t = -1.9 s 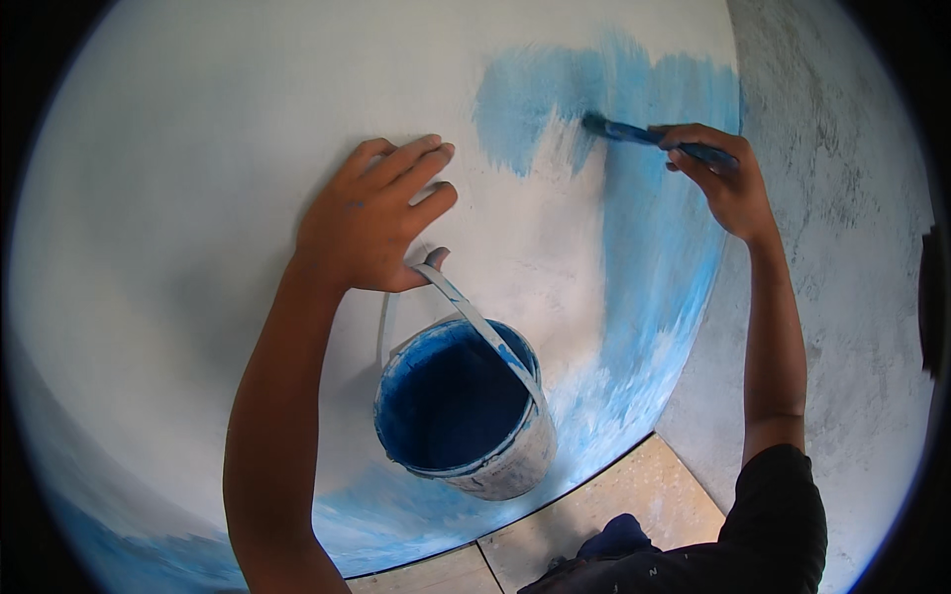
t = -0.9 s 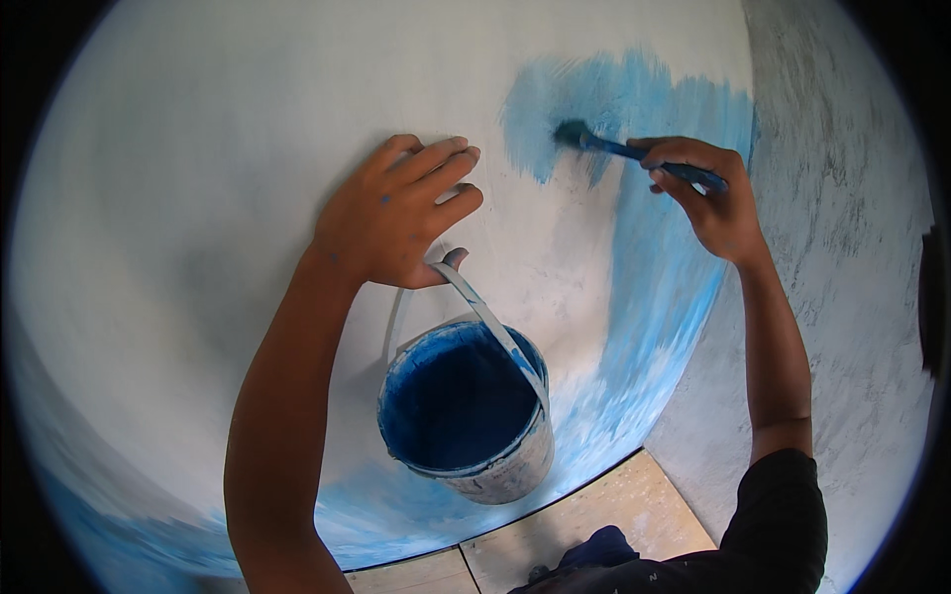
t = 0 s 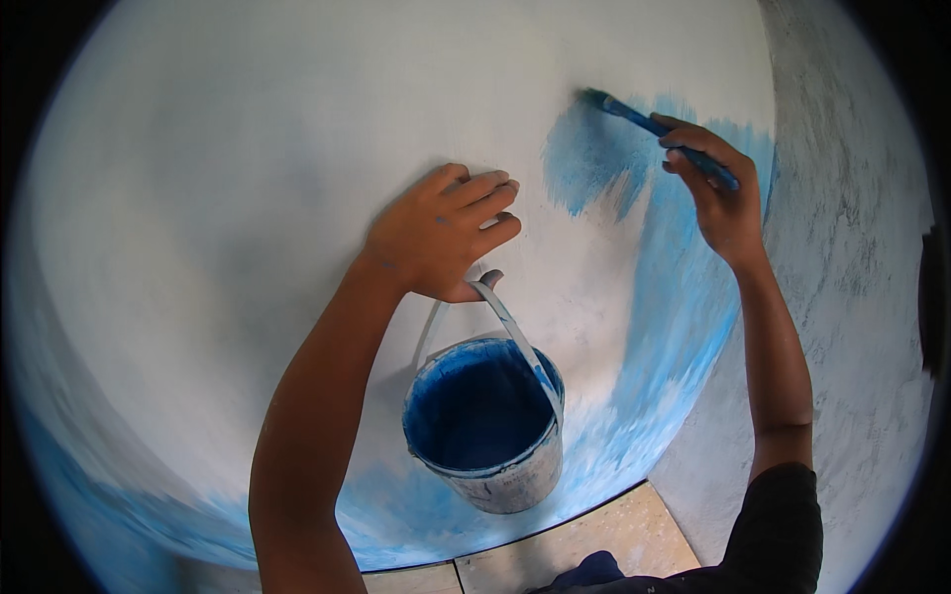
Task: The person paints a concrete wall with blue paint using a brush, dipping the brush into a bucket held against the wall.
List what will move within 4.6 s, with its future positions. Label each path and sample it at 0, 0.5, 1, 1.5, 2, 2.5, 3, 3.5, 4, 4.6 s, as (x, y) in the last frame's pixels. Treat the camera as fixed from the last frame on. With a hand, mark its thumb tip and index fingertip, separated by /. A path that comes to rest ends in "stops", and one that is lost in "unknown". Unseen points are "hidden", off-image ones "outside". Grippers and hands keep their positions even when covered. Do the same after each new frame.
blue paintbrush: (658, 129) (602, 216) (637, 207) (648, 206) (655, 207) (661, 233) (660, 247) (672, 258) (673, 264) (662, 307)
right hand: (673, 166)/(661, 152) (624, 256)/(610, 241) (645, 251)/(635, 238) (655, 242)/(646, 230) (669, 235)/(657, 226) (679, 255)/(669, 246) (680, 268)/(669, 256) (693, 271)/(680, 258) (693, 255)/(680, 244) (673, 316)/(665, 306)

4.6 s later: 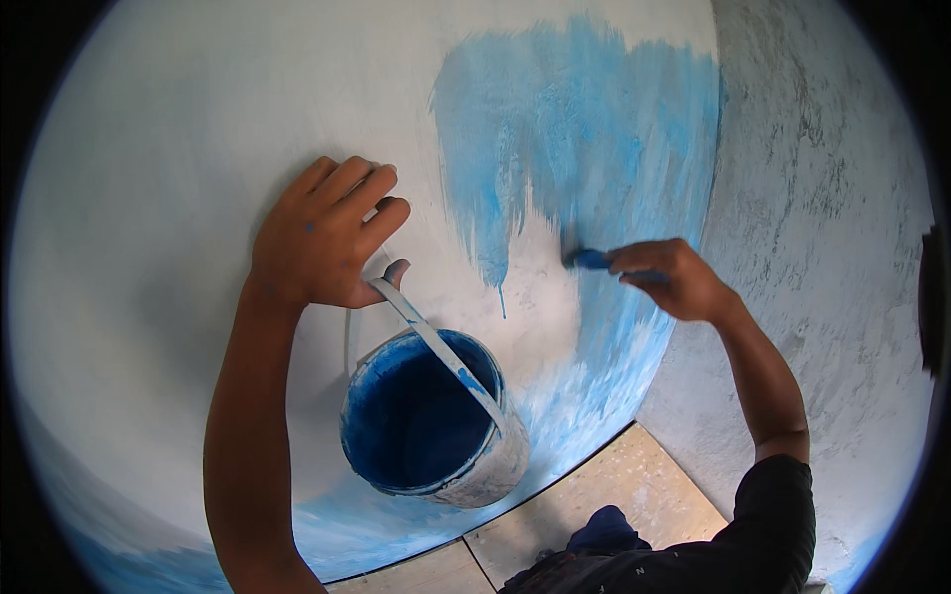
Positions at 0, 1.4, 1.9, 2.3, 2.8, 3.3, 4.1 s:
blue paintbrush: (612, 263) (566, 263) (572, 248) (595, 221) (572, 274) (556, 294) (595, 227)
right hand: (627, 271)/(616, 262) (581, 302)/(572, 290) (581, 293)/(572, 279) (603, 268)/(597, 249) (586, 300)/(579, 286) (577, 314)/(567, 303) (612, 262)/(602, 249)

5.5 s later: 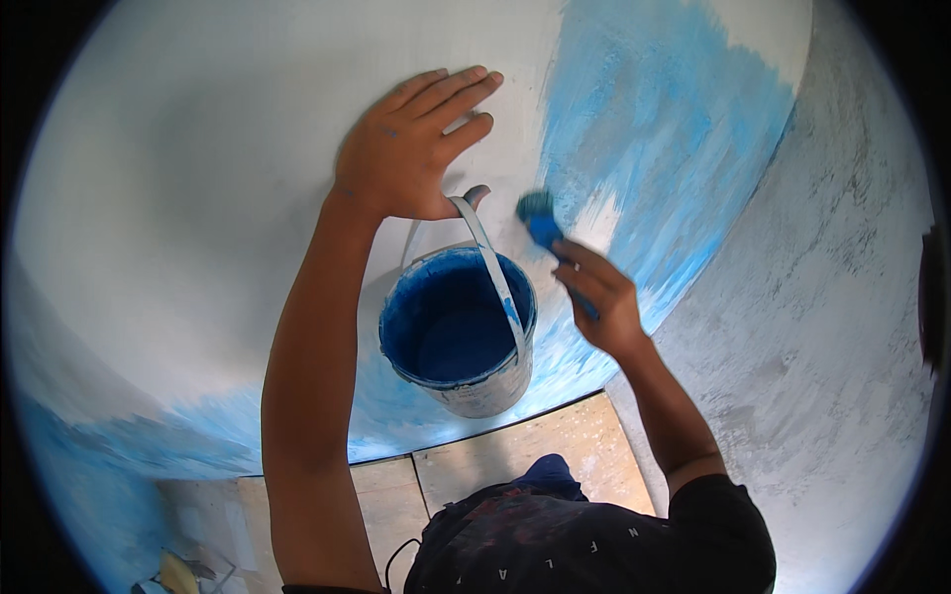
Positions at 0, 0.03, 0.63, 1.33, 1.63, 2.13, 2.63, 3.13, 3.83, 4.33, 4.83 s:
blue paintbrush: (557, 249) (551, 266) (569, 239) (549, 294) (585, 257) (542, 331) (577, 266) (680, 165) (679, 186) (605, 319) (471, 331)
white bucket of blue paint: (458, 328) (457, 330) (458, 323) (473, 313) (462, 313) (464, 307) (471, 304) (476, 313) (471, 313) (452, 319) (444, 332)
left hand: (467, 186)/(472, 133) (468, 187)/(473, 133) (475, 202)/(473, 150) (469, 187)/(465, 146) (471, 194)/(461, 153) (477, 189)/(464, 154) (480, 190)/(460, 153) (468, 189)/(450, 153) (459, 190)/(451, 154) (470, 213)/(469, 165) (474, 210)/(478, 170)
right hand: (568, 283)/(557, 269) (565, 300)/(554, 287) (575, 277)/(567, 266) (555, 326)/(548, 316) (597, 291)/(589, 277) (551, 355)/(545, 346) (579, 296)/(574, 286) (689, 195)/(683, 179) (677, 215)/(675, 198) (616, 320)/(613, 310) (468, 350)/(462, 319)

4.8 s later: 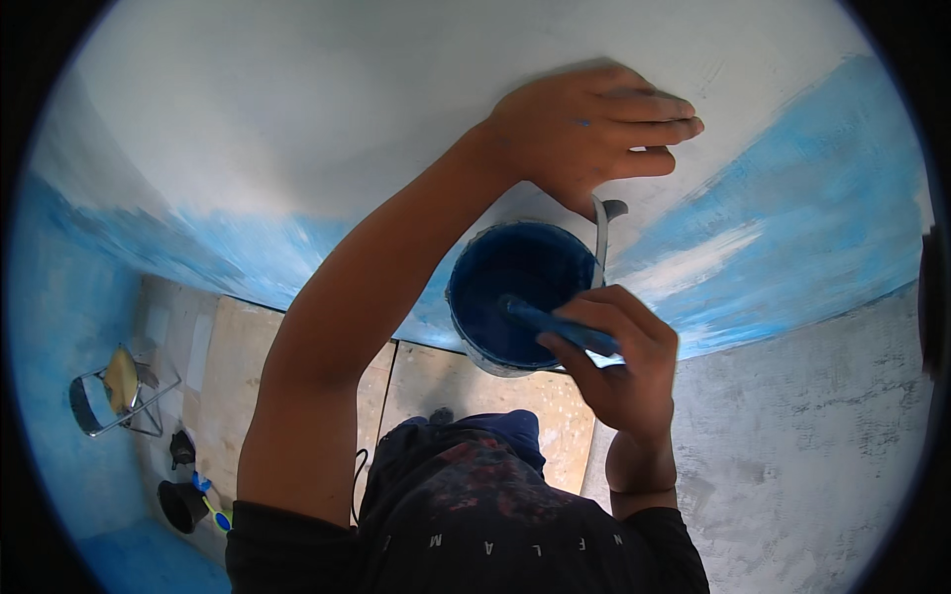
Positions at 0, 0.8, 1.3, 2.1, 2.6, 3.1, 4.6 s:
blue paintbrush: (562, 327) (582, 317) (594, 312) (664, 314) (644, 326) (628, 325) (696, 315)
left hand: (612, 194)/(642, 163) (616, 187)/(654, 167) (606, 187)/(645, 166) (599, 203)/(612, 161) (597, 193)/(605, 156) (606, 202)/(602, 156) (596, 196)/(586, 151)
right hand: (547, 340)/(562, 313) (511, 314)/(503, 306) (622, 342)/(627, 313) (713, 355)/(704, 328) (660, 349)/(665, 329) (650, 345)/(654, 326) (716, 357)/(710, 341)

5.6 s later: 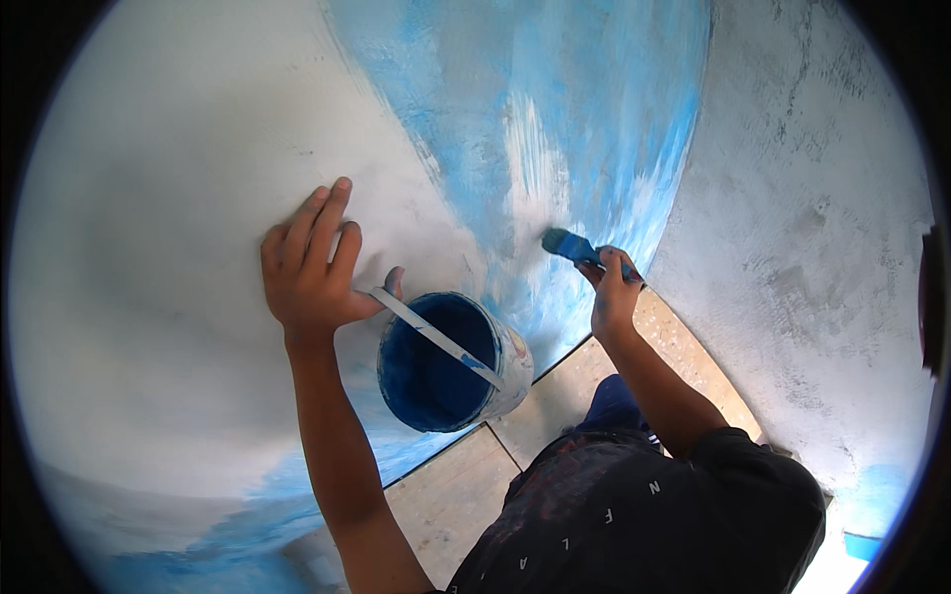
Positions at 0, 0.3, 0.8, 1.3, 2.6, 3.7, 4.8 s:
blue paintbrush: (590, 257) (590, 155) (599, 172) (600, 232) (598, 237) (583, 219) (583, 218)
right hand: (605, 249)/(597, 246) (622, 162)/(611, 154) (631, 179)/(621, 174) (620, 230)/(612, 230) (614, 234)/(608, 234) (607, 225)/(600, 218) (606, 208)/(594, 209)

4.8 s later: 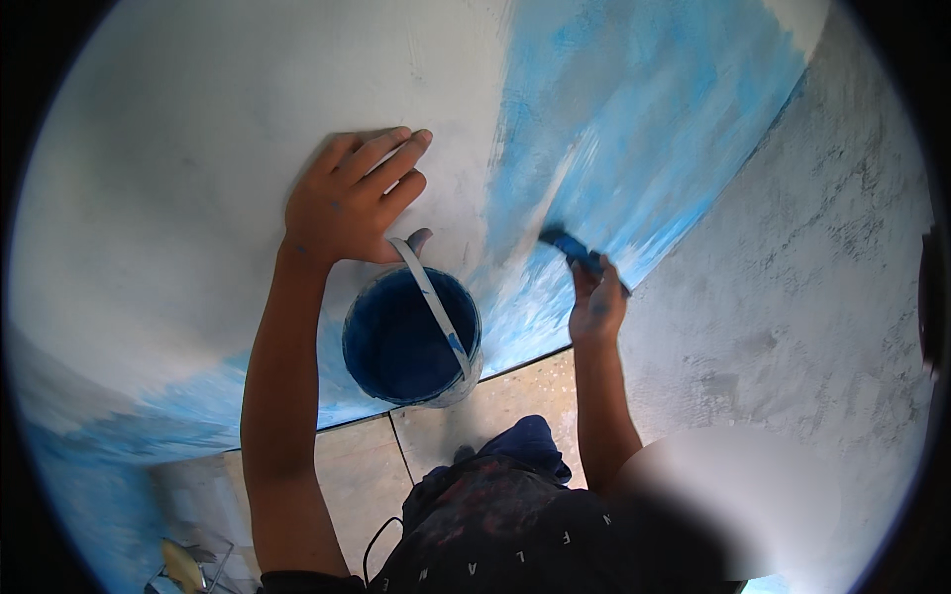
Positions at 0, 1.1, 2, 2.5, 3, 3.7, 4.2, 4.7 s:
blue paintbrush: (581, 257) (585, 208) (524, 317) (543, 273) (557, 281) (555, 269) (502, 328) (522, 271)
left hand: (426, 224)/(397, 187) (412, 221)/(383, 185) (423, 223)/(389, 186) (414, 219)/(388, 186) (414, 222)/(384, 189) (425, 225)/(396, 187) (426, 220)/(391, 188) (403, 276)/(389, 283)
right hand: (606, 257)/(593, 254) (605, 231)/(598, 218) (531, 315)/(527, 311) (548, 290)/(547, 276) (570, 296)/(562, 283) (571, 273)/(563, 262) (511, 325)/(505, 320) (532, 283)/(528, 270)

